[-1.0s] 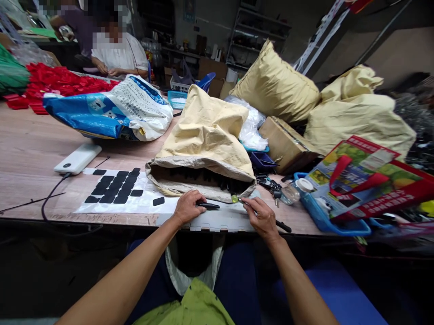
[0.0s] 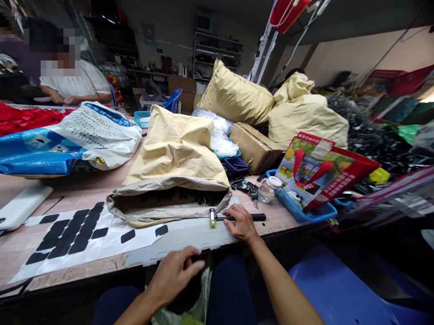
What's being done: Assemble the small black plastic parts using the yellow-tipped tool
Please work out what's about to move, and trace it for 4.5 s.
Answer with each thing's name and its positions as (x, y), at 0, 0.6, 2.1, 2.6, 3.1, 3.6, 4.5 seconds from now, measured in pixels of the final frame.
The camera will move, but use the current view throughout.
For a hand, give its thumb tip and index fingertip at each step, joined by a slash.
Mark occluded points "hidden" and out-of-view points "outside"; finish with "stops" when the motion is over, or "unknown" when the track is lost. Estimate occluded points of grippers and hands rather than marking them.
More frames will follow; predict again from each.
small yellow-tipped hammer with black handle: (236, 217) (235, 217) (213, 234) (231, 220) stops
small black plastic clip: hidden hidden (184, 224) (184, 225) (186, 222) (187, 285) hidden
left hand: (199, 258)/(199, 252) (205, 204)/(206, 203) (187, 229)/(185, 224) (186, 226)/(187, 223) (183, 219)/(185, 224) (184, 289)/(187, 285) (186, 227)/(184, 224)
right hand: (226, 220)/(224, 215) (226, 220)/(224, 216) (207, 228)/(199, 220) (221, 218)/(217, 215) stops

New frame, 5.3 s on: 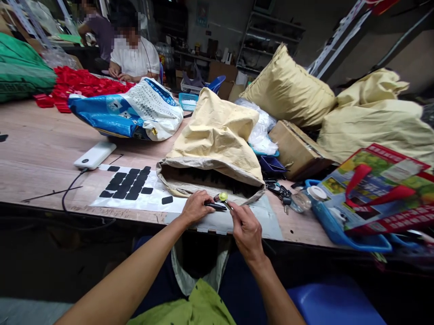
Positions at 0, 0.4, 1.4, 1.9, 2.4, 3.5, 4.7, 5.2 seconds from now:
small yellow-tipped hammer with black handle: (241, 218) (241, 219) (258, 216) (257, 216) (258, 215) (257, 215) (239, 226) (262, 212)
small black plastic clip: (215, 206) (215, 206) (217, 201) (222, 213) hidden hidden hidden hidden
left hand: (213, 209)/(213, 205) (213, 208)/(213, 205) (216, 200)/(219, 205) (224, 215)/(228, 217) (207, 250)/(202, 266) (215, 208)/(212, 203) (214, 211)/(214, 205) (212, 212)/(212, 206)
right hand: (233, 212)/(226, 203) (234, 215)/(227, 205) (246, 209)/(243, 205) (245, 209)/(243, 205) (246, 210)/(243, 205) (246, 210)/(243, 206) (235, 218)/(228, 208) (252, 208)/(247, 205)

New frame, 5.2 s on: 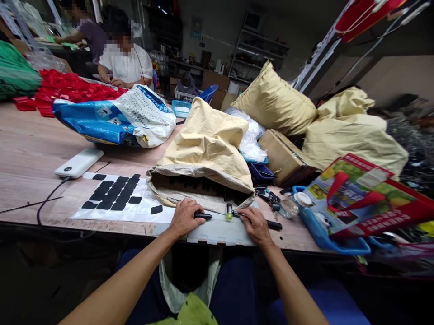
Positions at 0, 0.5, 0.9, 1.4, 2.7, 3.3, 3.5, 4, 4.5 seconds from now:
small yellow-tipped hammer with black handle: (253, 218) (254, 219) (253, 220) (251, 219) (254, 222) (231, 228) (239, 227) (255, 221) (254, 221)
small black plastic clip: (202, 216) (205, 270) hidden hidden hidden hidden hidden hidden hidden
left hand: (203, 219)/(204, 214) (204, 267)/(204, 264) (213, 262)/(211, 259) (232, 198)/(234, 198) (209, 216)/(208, 211) (209, 215)/(210, 212) (210, 216)/(210, 211) (208, 215)/(209, 211) (209, 206)/(208, 212)
right hand: (243, 214)/(238, 211) (242, 215)/(241, 213) (242, 219)/(242, 217) (242, 220)/(243, 218) (240, 216)/(238, 215) (223, 219)/(217, 209) (227, 219)/(222, 209) (240, 215)/(236, 211) (240, 216)/(240, 214)

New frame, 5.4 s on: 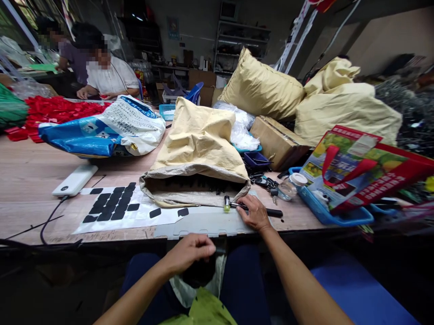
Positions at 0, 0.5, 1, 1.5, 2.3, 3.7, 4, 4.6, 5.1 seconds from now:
small black plastic clip: (200, 240) (197, 261) hidden hidden hidden hidden hidden hidden hidden
small black plastic clip: hidden hidden hidden (169, 190) (208, 207) stops
left hand: (214, 245)/(212, 252) (200, 267)/(200, 257) (173, 181)/(169, 183) (173, 191)/(168, 191) (208, 210)/(206, 206) (206, 210)/(207, 207) (205, 202)/(205, 209) (204, 200)/(202, 210) (204, 201)/(201, 211)

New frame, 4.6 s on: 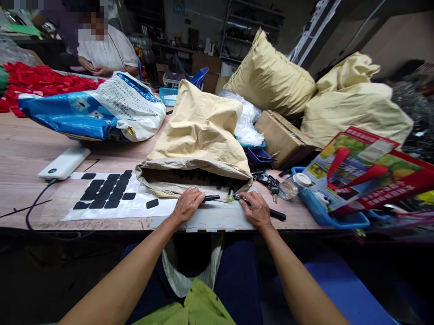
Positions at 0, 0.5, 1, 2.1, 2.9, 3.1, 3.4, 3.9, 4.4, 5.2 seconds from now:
small yellow-tipped hammer with black handle: (255, 206) (255, 206) (255, 206) (255, 206) (255, 206) (255, 206) (256, 206) (256, 205) (255, 206) (232, 214)
small black plastic clip: (210, 198) (209, 199) (210, 200) (210, 199) (197, 252) hidden hidden hidden hidden hidden
small black plastic clip: hidden hidden hidden hidden hidden hidden hidden (205, 190) (202, 203) (203, 202)
left hand: (204, 194)/(201, 204) (205, 195)/(200, 205) (205, 195)/(201, 206) (206, 196)/(201, 206) (191, 251)/(187, 263) (202, 252)/(200, 254) (215, 180)/(212, 183) (206, 193)/(204, 191) (203, 206)/(202, 200) (204, 205)/(204, 201)
right hand: (242, 200)/(239, 195) (242, 200)/(239, 196) (242, 200)/(239, 195) (242, 200)/(239, 196) (242, 200)/(239, 195) (242, 200)/(239, 195) (242, 200)/(239, 196) (242, 200)/(239, 196) (243, 199)/(239, 195) (222, 207)/(216, 199)

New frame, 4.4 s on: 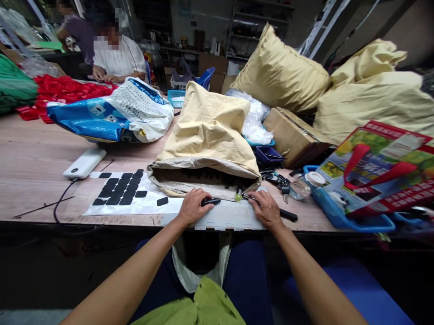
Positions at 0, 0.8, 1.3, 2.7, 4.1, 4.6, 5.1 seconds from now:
small yellow-tipped hammer with black handle: (265, 206) (241, 213) (264, 209) stops
small black plastic clip: (210, 202) (211, 201) (211, 202) (215, 221) hidden hidden hidden
left hand: (212, 205)/(211, 199) (212, 204)/(212, 200) (212, 205)/(211, 200) (215, 226)/(216, 221) (213, 203)/(212, 201) stops
right hand: (252, 199)/(248, 195) (230, 206)/(224, 198) (249, 199)/(245, 194) (251, 199)/(249, 196) stops

